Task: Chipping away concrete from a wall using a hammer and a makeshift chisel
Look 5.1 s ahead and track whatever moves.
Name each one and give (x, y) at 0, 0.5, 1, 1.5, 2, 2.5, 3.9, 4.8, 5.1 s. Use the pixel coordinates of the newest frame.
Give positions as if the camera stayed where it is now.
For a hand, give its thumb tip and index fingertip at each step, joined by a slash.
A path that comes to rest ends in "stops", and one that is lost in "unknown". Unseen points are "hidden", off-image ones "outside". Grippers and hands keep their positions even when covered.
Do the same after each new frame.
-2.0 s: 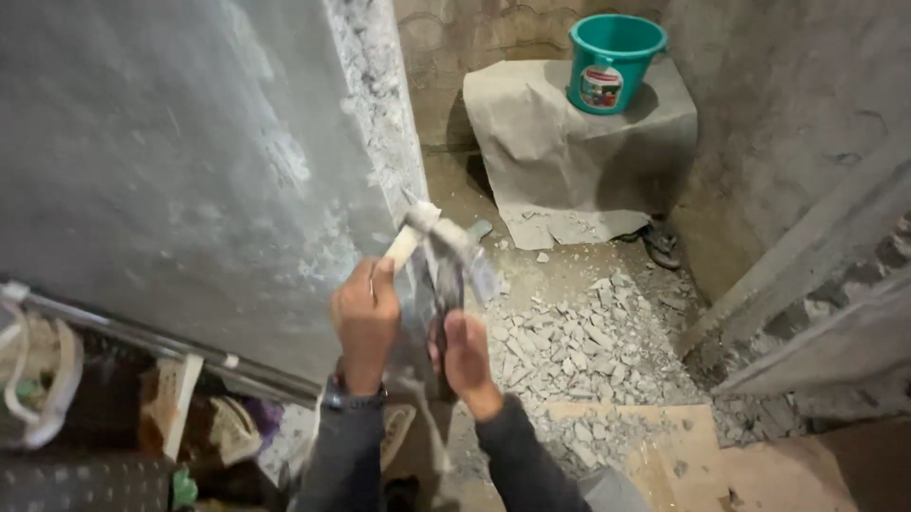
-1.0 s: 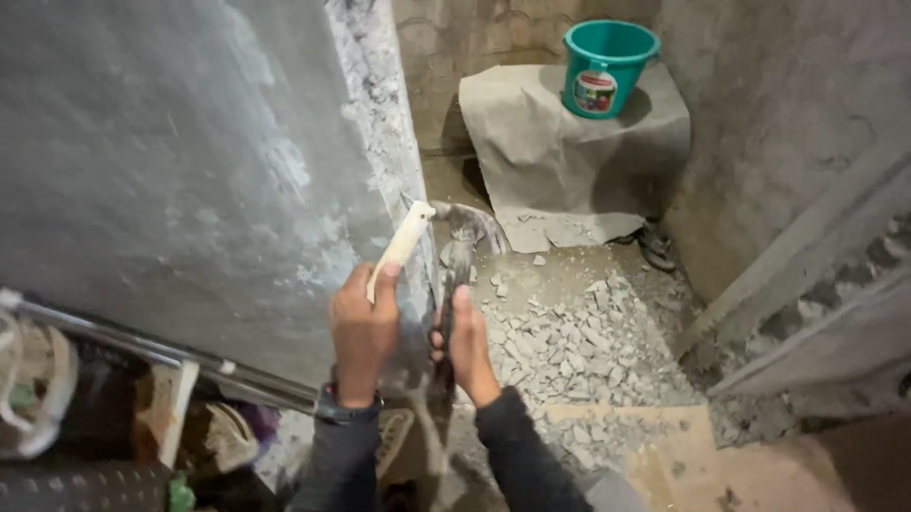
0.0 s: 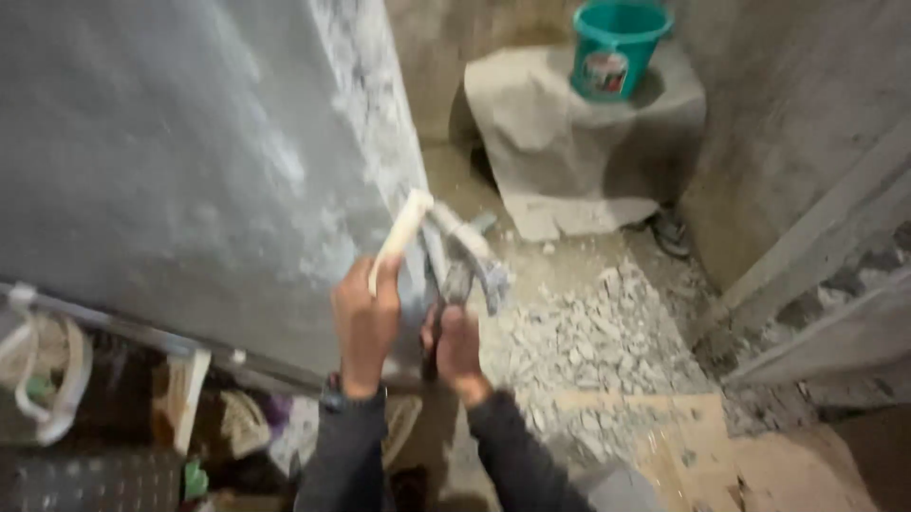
claw hammer with dark handle: (454, 284) (484, 339) (498, 455) (500, 437) (510, 437) (525, 370) (482, 302) (490, 310) (484, 301)
white pipe chisel with nail tip: (400, 238) (404, 249) (567, 239) (443, 241) (427, 234) (413, 249) (402, 244) (399, 249) (397, 241)
left hand: (392, 268)/(391, 280) (396, 270)/(402, 284) (544, 268)/(552, 271) (446, 264)/(457, 269) (424, 259)/(431, 264) (407, 276)/(407, 280) (398, 271)/(389, 286) stops
right hand: (465, 326)/(444, 326) (489, 348)/(474, 392) (491, 451)/(491, 479) (486, 452)/(496, 484) (501, 447)/(504, 482) (541, 382)/(499, 407) (511, 305)/(460, 333) (500, 314)/(459, 336) (484, 302)/(448, 334)

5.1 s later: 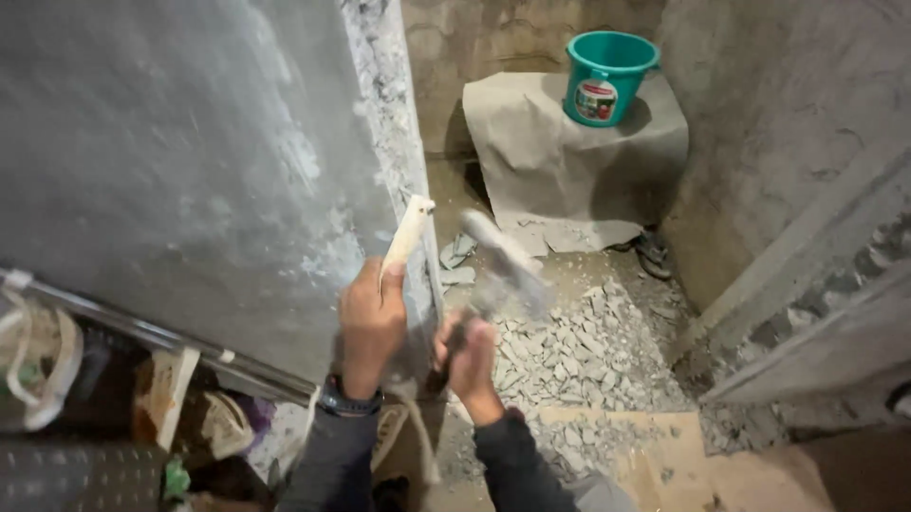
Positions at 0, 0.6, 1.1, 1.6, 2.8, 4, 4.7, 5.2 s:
claw hammer with dark handle: (481, 306) (487, 326) (484, 385) (490, 349) (503, 322) (516, 317) (484, 286) (481, 288)
white pipe chisel with nail tip: (404, 240) (427, 245) (416, 232) (402, 245) (403, 234) (403, 219) (403, 217) (411, 225)
left hand: (399, 266)/(396, 289) (416, 250)/(437, 274) (416, 259)/(424, 272) (379, 256)/(399, 287) (394, 262)/(401, 273) (400, 248)/(394, 259) (394, 243)/(409, 264) (397, 254)/(395, 254)
right hand: (481, 306)/(443, 336) (493, 331)/(466, 369) (497, 382)/(468, 425) (464, 339)/(457, 361) (500, 353)/(462, 362) (504, 342)/(470, 343) (467, 287)/(446, 326) (488, 308)/(451, 327)

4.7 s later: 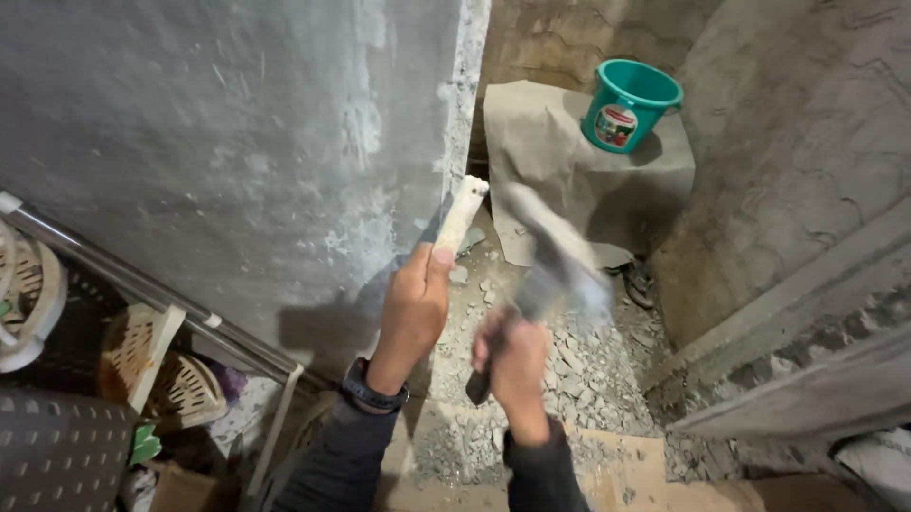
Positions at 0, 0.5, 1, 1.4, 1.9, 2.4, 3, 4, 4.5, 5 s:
claw hammer with dark handle: (527, 306) (523, 308) (569, 337) (559, 313) (521, 251) (538, 325) (531, 337) (488, 326) (491, 309) (513, 351)
white pipe chisel with nail tip: (455, 225) (462, 234) (447, 228) (455, 221) (440, 206) (467, 247) (436, 241) (428, 247) (433, 235) (432, 238)
left hand: (445, 250)/(452, 271) (444, 260)/(440, 260) (434, 258)/(435, 270) (449, 257)/(449, 273) (439, 246)/(431, 248) (449, 271)/(444, 275) (433, 260)/(412, 264) (423, 265)/(400, 274) stops
right hand: (511, 305)/(480, 339) (531, 329)/(484, 340) (574, 368)/(510, 361) (541, 313)/(505, 336) (531, 260)/(495, 319) (502, 334)/(501, 346) (519, 354)/(490, 370) (504, 323)/(462, 341) (506, 327)/(460, 343) (530, 364)/(470, 360)

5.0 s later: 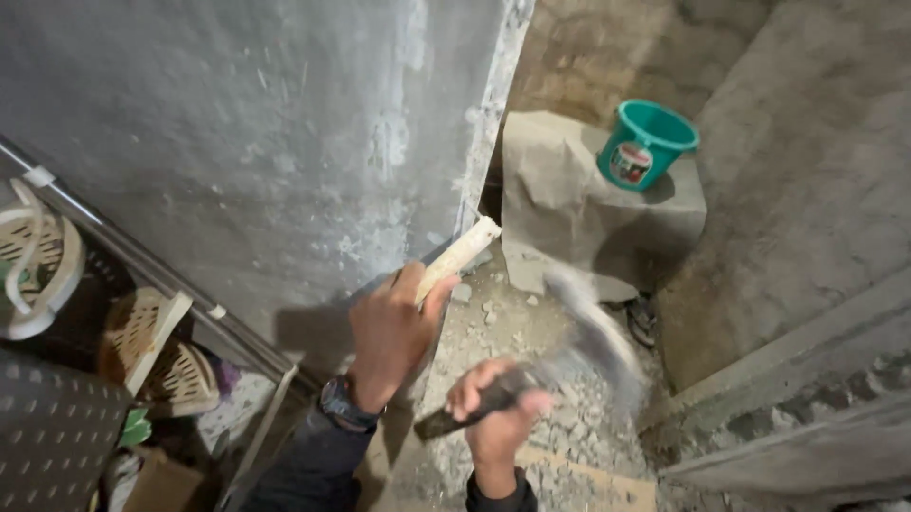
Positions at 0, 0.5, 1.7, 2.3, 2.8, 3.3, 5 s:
claw hammer with dark handle: (527, 381) (556, 405) (507, 267) (500, 298) (509, 297) (510, 291) outside
white pipe chisel with nail tip: (457, 257) (464, 251) (482, 347) (481, 365) (453, 352) (436, 336) (469, 478)
left hand: (451, 280)/(420, 288) (458, 294)/(444, 293) (478, 365)/(460, 364) (471, 375)/(456, 373) (446, 365)/(427, 366) (429, 349)/(412, 350) (443, 483)/(448, 475)
right hand: (543, 396)/(482, 384) (562, 429)/(497, 390) (522, 262)/(499, 297) (520, 281)/(486, 309) (538, 278)/(487, 296) (503, 276)/(464, 310) (447, 497)/(446, 498)

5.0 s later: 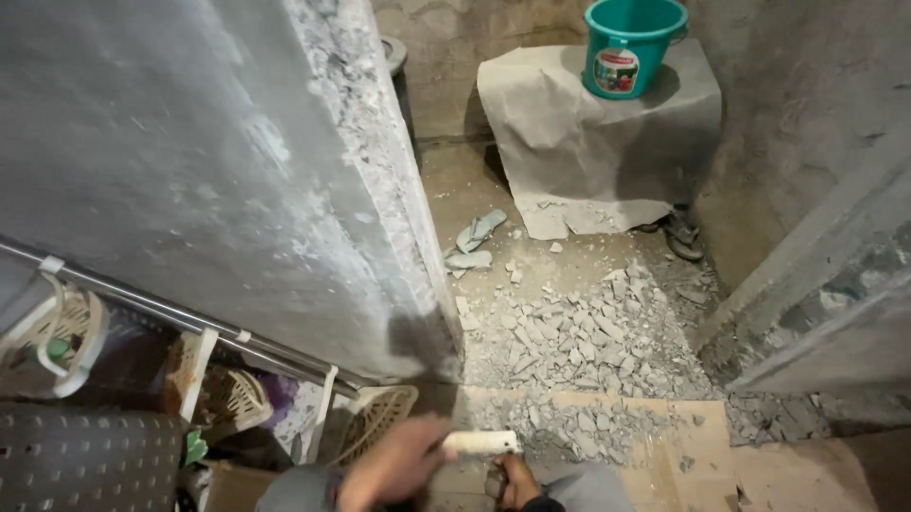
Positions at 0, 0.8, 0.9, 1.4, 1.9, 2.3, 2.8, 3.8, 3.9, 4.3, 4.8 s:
claw hammer with dark handle: (498, 481) hidden hidden hidden hidden hidden (535, 390) (477, 368) (450, 258) (479, 304) (481, 245)
white pipe chisel with nail tip: (474, 442) hidden hidden hidden (412, 282) (400, 205) (386, 198) (383, 207) (384, 202) (388, 203) (385, 195)

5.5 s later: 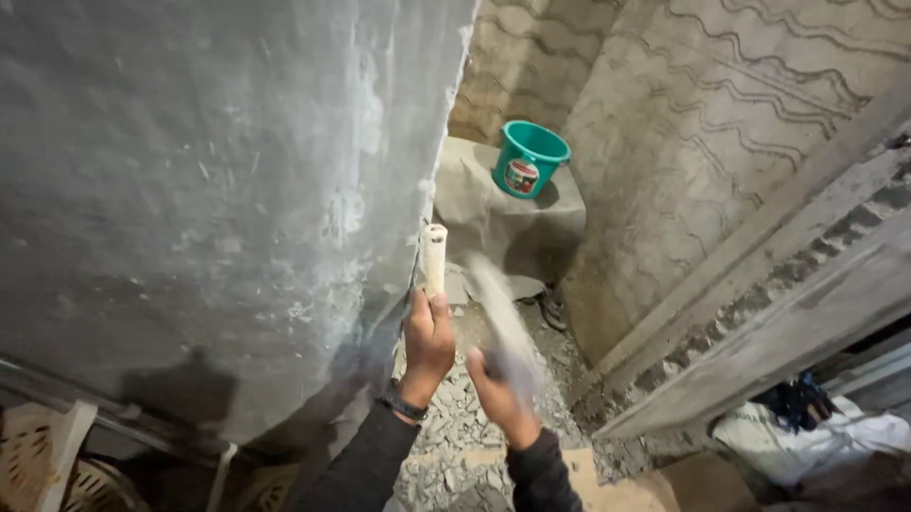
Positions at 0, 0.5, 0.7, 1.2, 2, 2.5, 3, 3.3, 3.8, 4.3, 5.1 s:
claw hammer with dark handle: (505, 348) (570, 417) (547, 434) (492, 436) (487, 320) (498, 330) (519, 383) (486, 315) (510, 353) (479, 467) outside
white pipe chisel with nail tip: (434, 266) (530, 364) (464, 289) (436, 279) (437, 275) (431, 275) (429, 272) (426, 266) (422, 265) (415, 261) (376, 212)
left hand: (438, 299)/(442, 301) (513, 391)/(520, 394) (462, 317)/(463, 322) (439, 304)/(447, 293) (438, 301)/(449, 311) (433, 305)/(443, 310) (429, 301)/(440, 308) (431, 293)/(436, 311) (429, 294)/(437, 296) (439, 288)/(443, 289) (370, 244)/(342, 253)
right hand: (472, 353)/(477, 376) (527, 442)/(526, 442) (512, 466)/(515, 479) (469, 475)/(479, 489) (475, 354)/(465, 387) (490, 372)/(471, 388) (486, 386)/(476, 385) (488, 338)/(469, 381) (525, 360)/(490, 388) (465, 483)/(465, 495) outside

